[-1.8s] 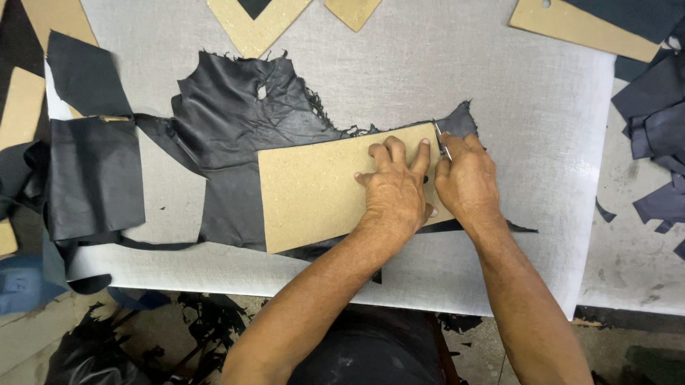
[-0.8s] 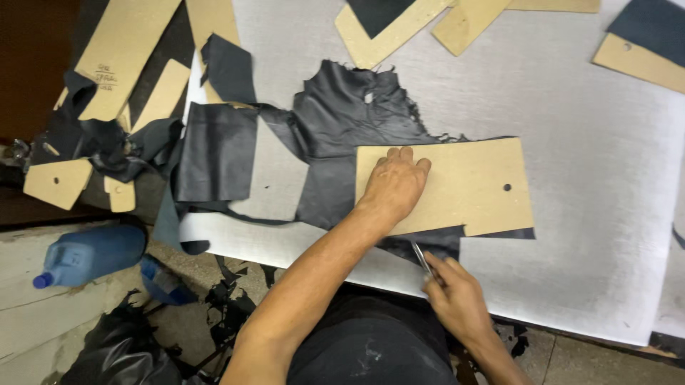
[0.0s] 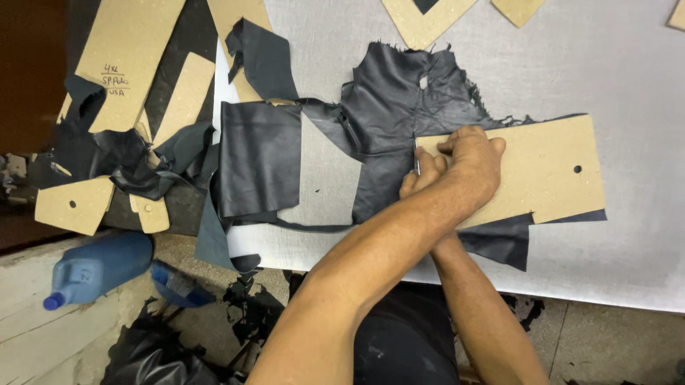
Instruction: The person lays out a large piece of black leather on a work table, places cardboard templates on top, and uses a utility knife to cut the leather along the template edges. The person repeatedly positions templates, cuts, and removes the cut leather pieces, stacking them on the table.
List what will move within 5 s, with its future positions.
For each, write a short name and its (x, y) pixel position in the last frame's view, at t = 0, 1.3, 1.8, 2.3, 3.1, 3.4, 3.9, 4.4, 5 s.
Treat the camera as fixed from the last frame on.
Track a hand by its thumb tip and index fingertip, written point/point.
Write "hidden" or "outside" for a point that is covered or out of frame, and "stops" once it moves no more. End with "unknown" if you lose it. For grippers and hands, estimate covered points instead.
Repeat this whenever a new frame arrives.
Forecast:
metal utility knife: (416, 160) (510, 215) (516, 235) (525, 229) (587, 212) (606, 213) (555, 197) (611, 199) (671, 187)
wide notched cardboard template: (514, 173) (494, 168) (488, 175) (476, 175) (482, 165) (519, 160) outside outside outside
wide black leather panel: hidden hidden hidden hidden hidden hidden (491, 171) (527, 192) (577, 172)
left hand: (443, 188)/(468, 156) (427, 203)/(479, 179) (424, 198)/(477, 179) (525, 208)/(533, 162) (525, 203)/(543, 150) (511, 183)/(518, 112) outside (427, 185)/(421, 173) (508, 204)/(501, 177)
right hand: (413, 173)/(423, 148) (547, 224)/(514, 204) (525, 248)/(519, 230) (567, 239)/(540, 224) (635, 234)/(606, 210) (622, 226)/(616, 202) (557, 199)/(566, 196) (599, 207)/(613, 206) (648, 186)/(664, 164)

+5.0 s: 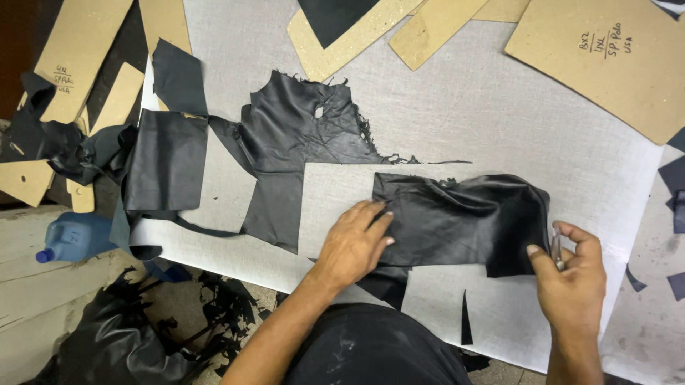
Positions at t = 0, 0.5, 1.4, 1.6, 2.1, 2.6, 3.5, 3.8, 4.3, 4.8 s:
metal utility knife: (558, 251) (569, 258) (606, 151) (553, 194) (437, 289) (376, 131) (418, 232) (453, 227) (470, 215) (481, 203)
ragged black leather hide: (298, 137) (298, 137) (298, 137) (298, 137) (298, 137) (276, 139) (339, 248) (373, 239) (398, 237) (403, 233)
wide black leather panel: (462, 222) (458, 231) (545, 87) (572, 47) stops
left hand: (391, 243)/(390, 217) (452, 260)/(443, 200) (349, 243)/(343, 216) (347, 264)/(333, 249) (236, 294)/(230, 290) (251, 219)/(240, 223) (291, 190)/(278, 165) (335, 110)/(323, 103) (365, 263)/(347, 207) (403, 287)/(427, 227)
right hand: (534, 247)/(559, 226) (544, 260)/(548, 251) (672, 113)/(639, 95) (521, 192)/(521, 183) (428, 299)/(434, 297) (369, 146)/(391, 152) (400, 243)/(421, 252) (433, 236)/(449, 245) (458, 219)/(465, 216) (460, 209)/(459, 205)

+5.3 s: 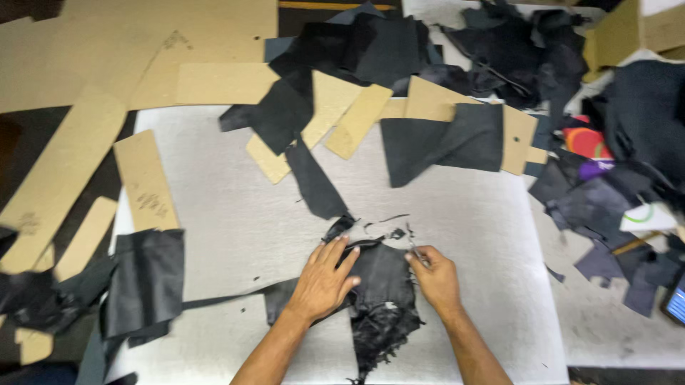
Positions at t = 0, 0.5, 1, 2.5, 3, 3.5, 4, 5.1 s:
metal utility knife: (418, 256) (399, 263) (415, 261) hidden hidden hidden (446, 307) (390, 279)
ragged black leather hide: (377, 283) (368, 285) (372, 277) (365, 263) (369, 275) (358, 295) stops
narrow labeled cardboard template: (147, 182) (147, 182) (147, 182) (147, 182) (147, 182) (106, 194) (271, 170) (333, 272)
plain cardboard template with hole: hidden hidden hidden (573, 218) (534, 211) (490, 204) (439, 196) (439, 196)
left hand: (360, 278)/(357, 246) (330, 232)/(329, 223) (360, 315)/(346, 266) (369, 324)/(367, 269) (297, 333)/(275, 289) (153, 223)/(101, 210) (250, 244)/(230, 188) (327, 317)/(314, 286)
right hand: (411, 256)/(413, 253) (392, 259)/(402, 254) (418, 259)/(419, 252) (632, 274)/(641, 279) unknown

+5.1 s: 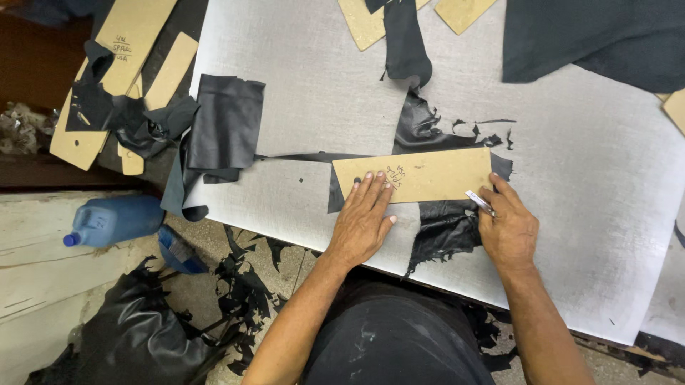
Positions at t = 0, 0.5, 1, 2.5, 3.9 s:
metal utility knife: (479, 202) (484, 205) (484, 201) (504, 210) (431, 211)
narrow labeled cardboard template: (415, 176) (411, 178) (406, 172) (390, 188) (398, 182)
left hand: (397, 219)/(390, 185) (388, 217)/(384, 183) (389, 221)/(379, 180) (400, 239)/(385, 210) (344, 213)/(338, 191)
right hand: (485, 204)/(484, 190) (477, 199)/(480, 188) (471, 195)/(473, 186) (497, 206)/(499, 191) (440, 213)/(436, 191)

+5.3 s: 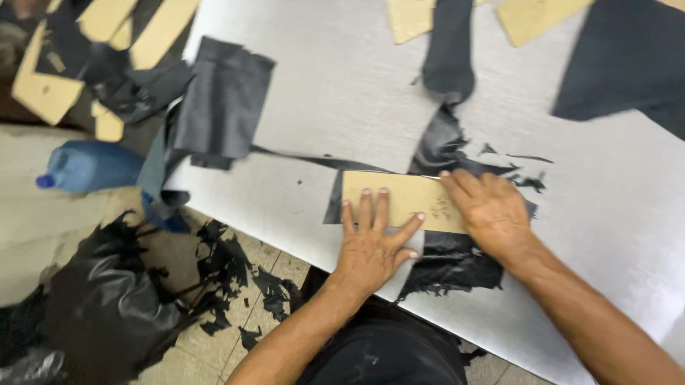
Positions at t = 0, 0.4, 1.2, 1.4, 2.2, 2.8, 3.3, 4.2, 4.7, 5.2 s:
metal utility knife: (437, 178) (527, 201) (503, 288) (372, 223) (366, 229) (364, 221) (539, 248) (565, 262) (573, 265) (561, 272)
narrow labeled cardboard template: (412, 201) (435, 206) (455, 206) (464, 212) (461, 212) (431, 202) (438, 199) (452, 193) (468, 226) outside
left hand: (419, 255)/(423, 216) (418, 228)/(456, 201) (422, 197)/(436, 197) (427, 197)/(430, 196) (390, 200)/(439, 190) (360, 189)/(421, 181) (405, 219)/(429, 172) (434, 196)/(438, 175) (434, 200)/(448, 183) (600, 46)/(598, 32)
right hand: (470, 204)/(452, 175) (541, 237)/(540, 216) (496, 302)/(506, 285) (369, 241)/(376, 220) (391, 255)/(378, 231) (409, 242)/(393, 220) (564, 271)/(563, 249) (583, 265)/(583, 257) (587, 278)/(597, 265) (577, 274)/(581, 264)

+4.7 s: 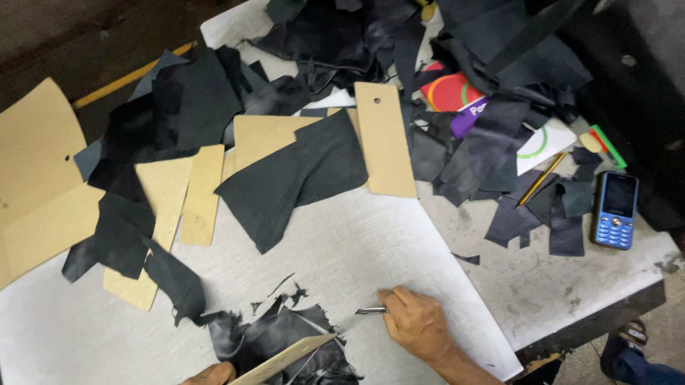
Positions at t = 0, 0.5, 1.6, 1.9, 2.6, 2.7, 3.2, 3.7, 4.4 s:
metal utility knife: (370, 311) (376, 318) (304, 334) (273, 371) (305, 328) (317, 333) (288, 271) (308, 224) (327, 319)
ragged black leather hide: (273, 337) (273, 337) (226, 371) outside outside (225, 378) outside outside hidden
narrow labeled cardboard template: (284, 361) (322, 141) hidden hidden hidden hidden hidden hidden hidden
left hand: (236, 379)/(240, 351) (172, 253)/(167, 245) outside outside outside outside outside outside outside
right hand: (390, 307)/(383, 294) (385, 308)/(379, 300) (299, 354)/(316, 342) outside (302, 353)/(315, 338) (311, 359)/(326, 350) (284, 297)/(301, 274) (305, 236)/(316, 236) (305, 338)/(312, 331)

